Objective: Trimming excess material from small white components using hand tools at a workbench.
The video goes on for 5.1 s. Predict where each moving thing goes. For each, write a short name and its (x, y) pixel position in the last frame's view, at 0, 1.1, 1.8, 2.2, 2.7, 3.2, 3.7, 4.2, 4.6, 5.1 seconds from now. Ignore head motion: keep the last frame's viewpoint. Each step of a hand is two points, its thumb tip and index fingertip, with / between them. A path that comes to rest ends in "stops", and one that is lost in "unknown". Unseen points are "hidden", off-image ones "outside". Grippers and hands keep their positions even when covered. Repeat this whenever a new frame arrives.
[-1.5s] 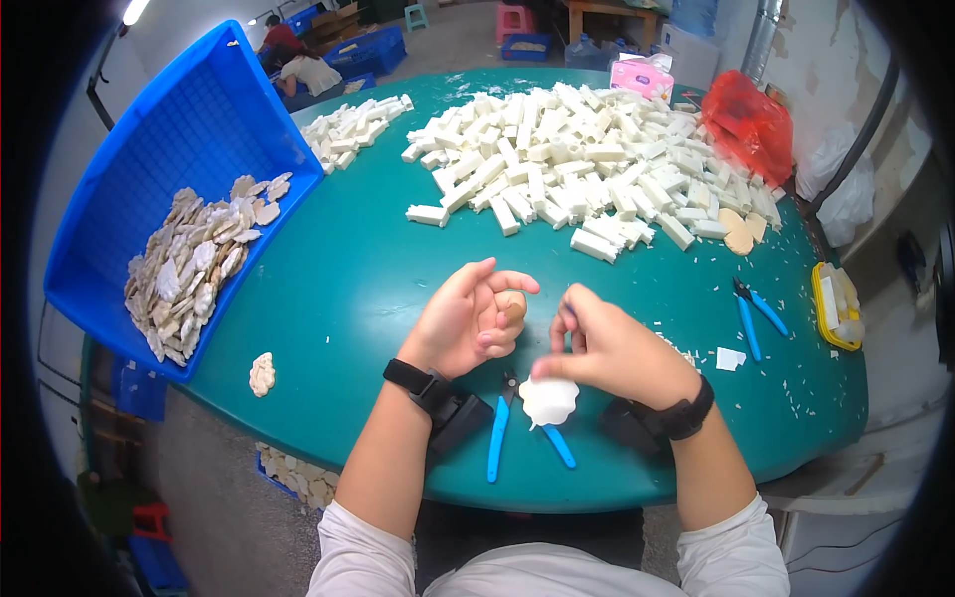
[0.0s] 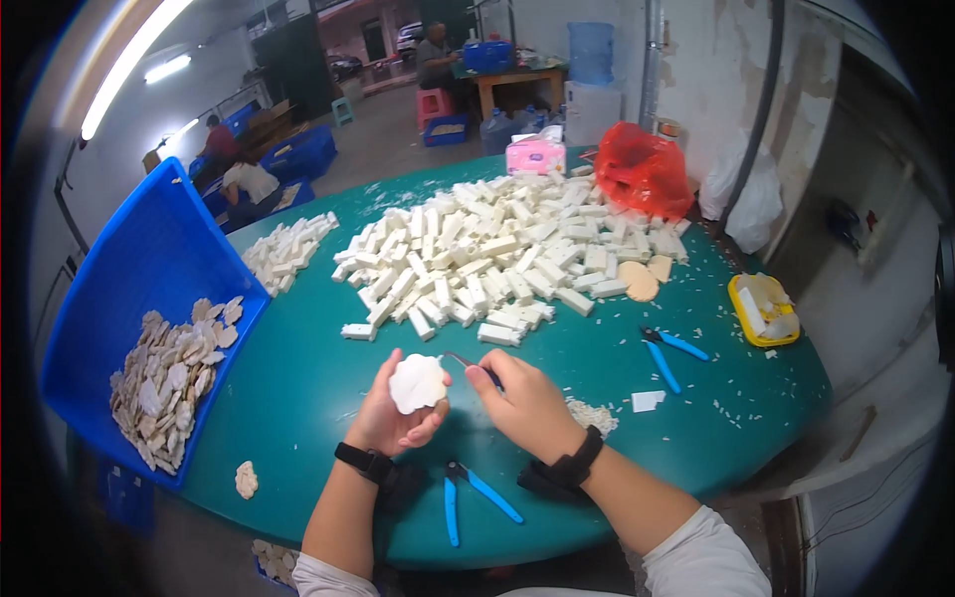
white scalloped plastic piece: (418, 384) (431, 387) (432, 390) (426, 391) (421, 387) (418, 385) (428, 398) stops
blue-handled curved tweezers: (480, 370) (465, 387) (464, 391) (467, 384) (464, 386) stops
left hand: (393, 349)/(447, 382) (406, 346)/(466, 359) (409, 349)/(468, 367) (397, 344)/(462, 353) (387, 345)/(454, 349) (381, 343)/(447, 342) (393, 349)/(465, 367) stops
right hand: (472, 373)/(489, 379) (469, 391)/(474, 398) (467, 391)/(477, 401) (470, 386)/(481, 398) (469, 389)/(479, 401) (469, 389)/(480, 402) (467, 390)/(475, 400) (462, 393)/(480, 398) stops

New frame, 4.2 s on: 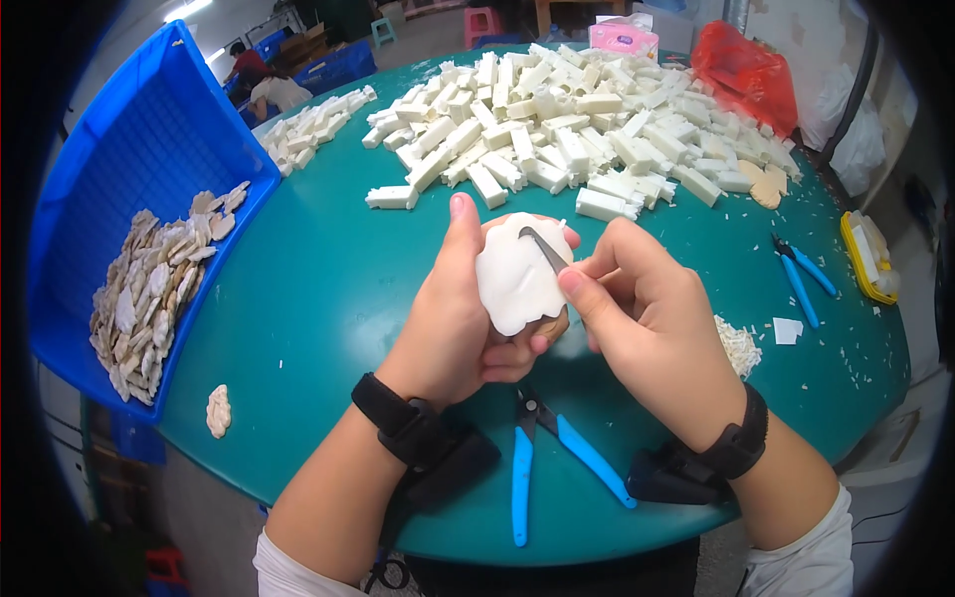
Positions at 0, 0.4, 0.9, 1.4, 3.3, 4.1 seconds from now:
white scalloped plastic piece: (522, 273) (526, 275) (527, 271) (520, 256) (500, 228) (514, 282)
blue-handled curved tweezers: (566, 273) (565, 276) (564, 275) (566, 274) (543, 293) (558, 282)
left hand: (454, 187)/(567, 245) (453, 187)/(571, 251) (449, 188)/(568, 243) (460, 194)/(569, 219) (439, 185)/(530, 188) (466, 203)/(567, 270)
right hand: (564, 276)/(594, 289) (569, 285)/(593, 290) (562, 291)/(587, 298) (571, 280)/(586, 285) (551, 295)/(576, 313) (557, 289)/(592, 307)

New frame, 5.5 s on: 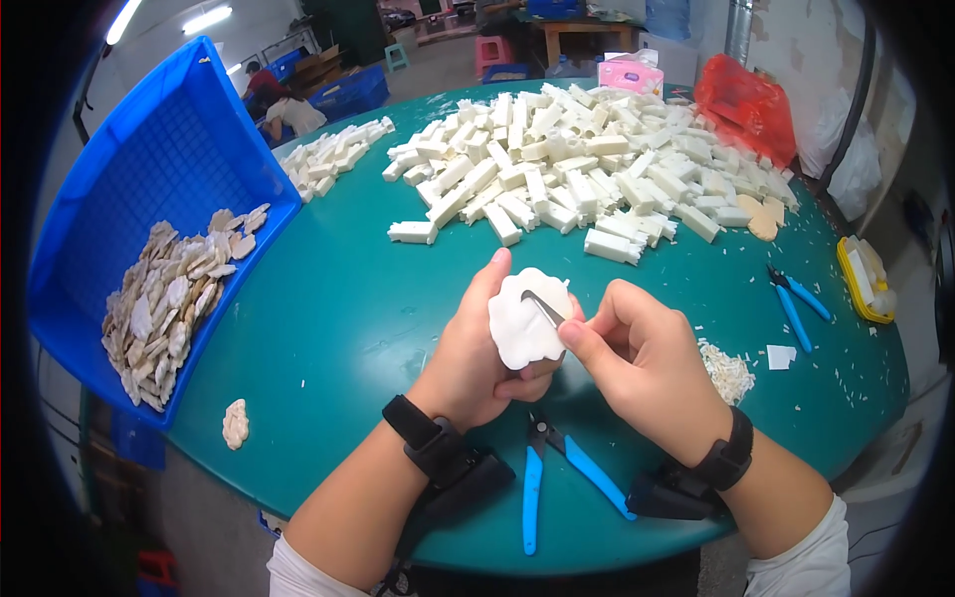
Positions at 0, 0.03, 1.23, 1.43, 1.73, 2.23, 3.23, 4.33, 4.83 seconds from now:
white scalloped plastic piece: (530, 318) (529, 317) (521, 310) (521, 301) (529, 297) (524, 308) (530, 319) (526, 313) (520, 311)
blue-handled curved tweezers: (564, 325) (562, 330) (584, 295) (569, 299) (568, 332) (558, 344) (557, 346) (555, 349) (564, 327)
left hand: (498, 250)/(573, 310) (497, 250)/(572, 308) (507, 269)/(564, 331) (501, 264)/(571, 302) (494, 244)/(575, 276) (483, 253)/(563, 292) (502, 272)/(566, 313) (498, 265)/(561, 307) (500, 265)/(559, 318)
right hand: (566, 335)/(598, 346) (566, 337)/(597, 347) (588, 302)/(584, 319) (581, 311)/(585, 316) (567, 332)/(586, 325) (546, 353)/(583, 357) (554, 350)/(591, 359) (551, 352)/(595, 355) (568, 330)/(607, 340)

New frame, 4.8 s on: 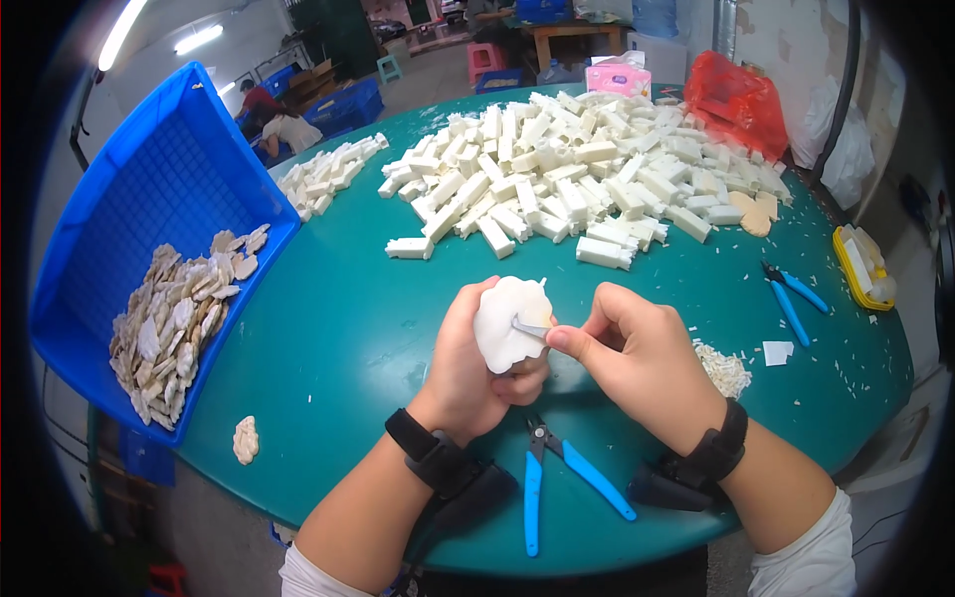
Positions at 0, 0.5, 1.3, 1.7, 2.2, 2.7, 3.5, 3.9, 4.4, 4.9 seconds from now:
white scalloped plastic piece: (513, 322) (502, 308) (484, 307) (479, 306) (487, 307) (480, 303) (482, 304) (507, 316) (494, 314) (498, 311)
blue-handled curved tweezers: (557, 336) (559, 315) (533, 357) (529, 363) (536, 361) (536, 359) (530, 366) (534, 350) (570, 304) (570, 306)
left hand: (492, 279)/(551, 327) (472, 265)/(540, 304) (448, 265)/(519, 281) (442, 270)/(513, 282) (449, 268)/(520, 285) (443, 261)/(513, 280) (448, 264)/(515, 283) (473, 267)/(542, 292) (463, 258)/(550, 305) (469, 260)/(547, 294)
right hand: (560, 339)/(599, 346) (576, 332)/(589, 323) (544, 371)/(541, 354) (540, 375)/(536, 356) (547, 375)/(542, 354) (546, 372)/(542, 356) (540, 382)/(535, 359) (544, 368)/(538, 344) (573, 327)/(579, 308) (575, 327)/(579, 316)

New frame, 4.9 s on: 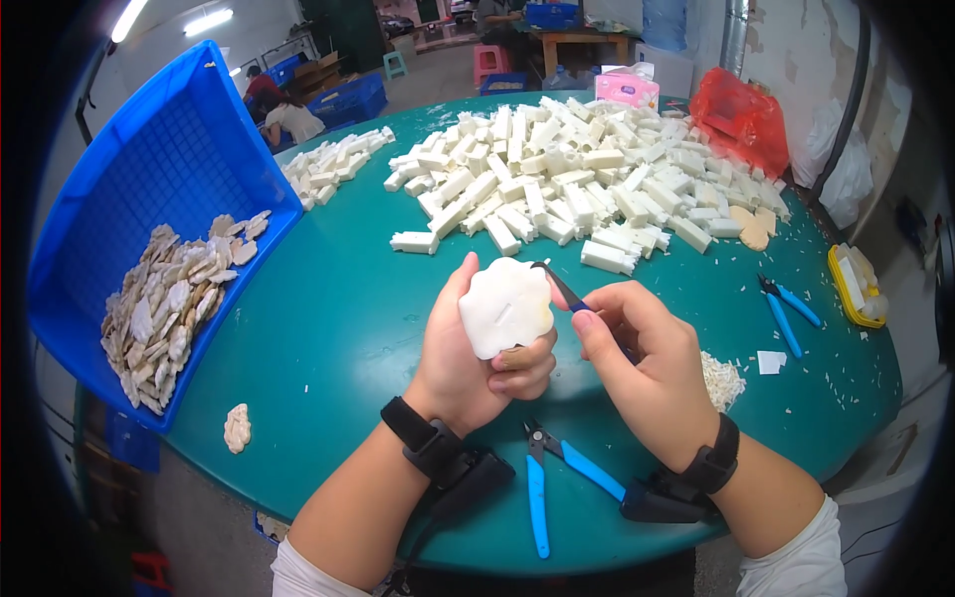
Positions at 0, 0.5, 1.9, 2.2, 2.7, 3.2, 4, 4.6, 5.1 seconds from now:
white scalloped plastic piece: (506, 307) (507, 307) (531, 321) (523, 316) (523, 316) (471, 273) (503, 278) (513, 282) (447, 259)
blue-handled curved tweezers: (577, 306) (566, 317) (572, 333) (556, 361) (568, 331) (631, 275) (630, 249) (609, 272) (623, 340)
left hand: (479, 256)/(556, 293) (482, 259)/(557, 299) (498, 260)/(584, 309) (489, 255)/(577, 304) (494, 262)/(575, 313) (425, 222)/(525, 259) (522, 274)/(520, 244) (503, 244)/(539, 240) (412, 235)/(457, 231)
right hand: (582, 326)/(585, 315) (571, 335)/(577, 323) (580, 329)/(585, 347) (567, 356)/(579, 377) (578, 328)/(597, 354) (617, 265)/(619, 278) (635, 256)/(622, 275) (617, 285)/(616, 277) (534, 501)/(602, 449)

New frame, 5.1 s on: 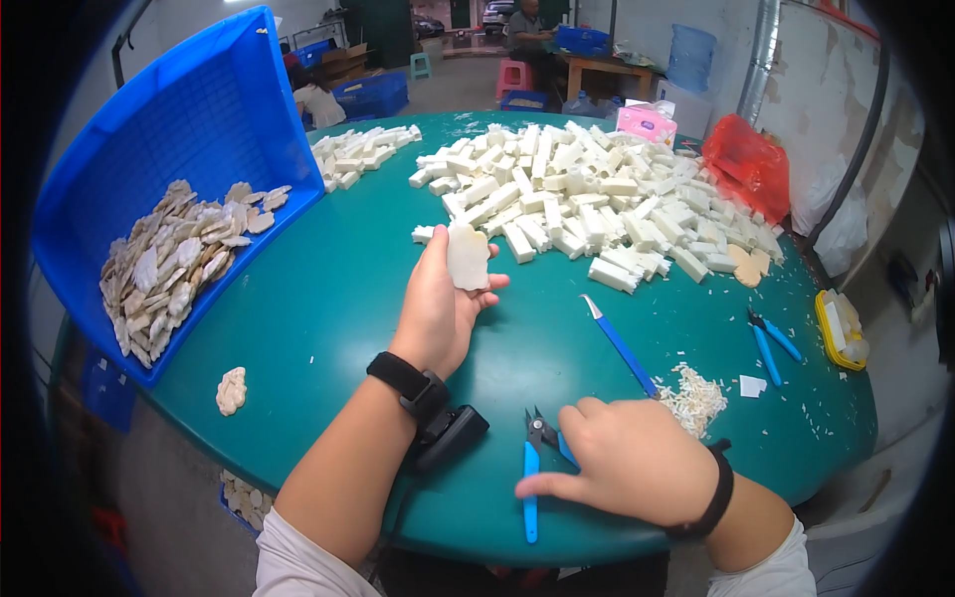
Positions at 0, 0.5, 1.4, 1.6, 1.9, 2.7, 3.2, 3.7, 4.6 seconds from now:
white scalloped plastic piece: (467, 257) (478, 262) (501, 302) (512, 306) (511, 302) (513, 272) (510, 292) (508, 296) (531, 302)
blue-handled flush cutters: (546, 455) (532, 469) (596, 316) (591, 325) (579, 332) (580, 325) (579, 329) (578, 333) (587, 323)
left hand: (439, 230)/(479, 232) (448, 244)/(486, 232) (466, 223)/(538, 303) (479, 227)/(553, 305) (477, 228)/(550, 299) (468, 227)/(538, 248) (477, 237)/(523, 261) (461, 228)/(529, 271) (466, 228)/(562, 277)
right hand: (527, 486)/(593, 446) (530, 517)/(569, 460) (580, 344)/(596, 289) (578, 353)/(592, 299) (570, 360)/(582, 307) (569, 356)/(587, 303) unknown

